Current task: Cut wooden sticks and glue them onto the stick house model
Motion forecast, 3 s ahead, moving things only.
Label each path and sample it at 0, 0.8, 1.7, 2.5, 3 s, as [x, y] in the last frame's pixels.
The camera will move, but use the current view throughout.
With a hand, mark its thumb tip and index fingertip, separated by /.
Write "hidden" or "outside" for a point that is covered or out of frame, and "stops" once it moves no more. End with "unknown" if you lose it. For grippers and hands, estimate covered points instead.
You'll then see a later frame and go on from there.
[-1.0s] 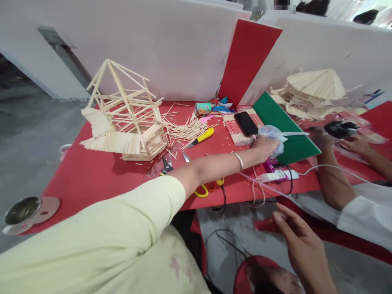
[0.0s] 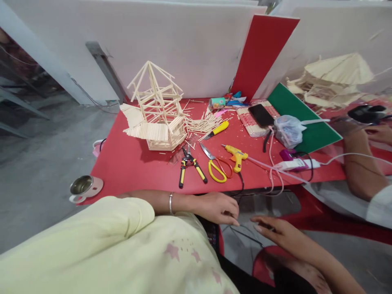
left hand: [240, 228]/[232, 224] [234, 208]/[223, 207] [232, 200]/[213, 197] unknown
right hand: [255, 226]/[248, 221] [258, 204]/[253, 202] [267, 173]/[265, 174] [214, 175]/[205, 168] [210, 177]/[204, 170]

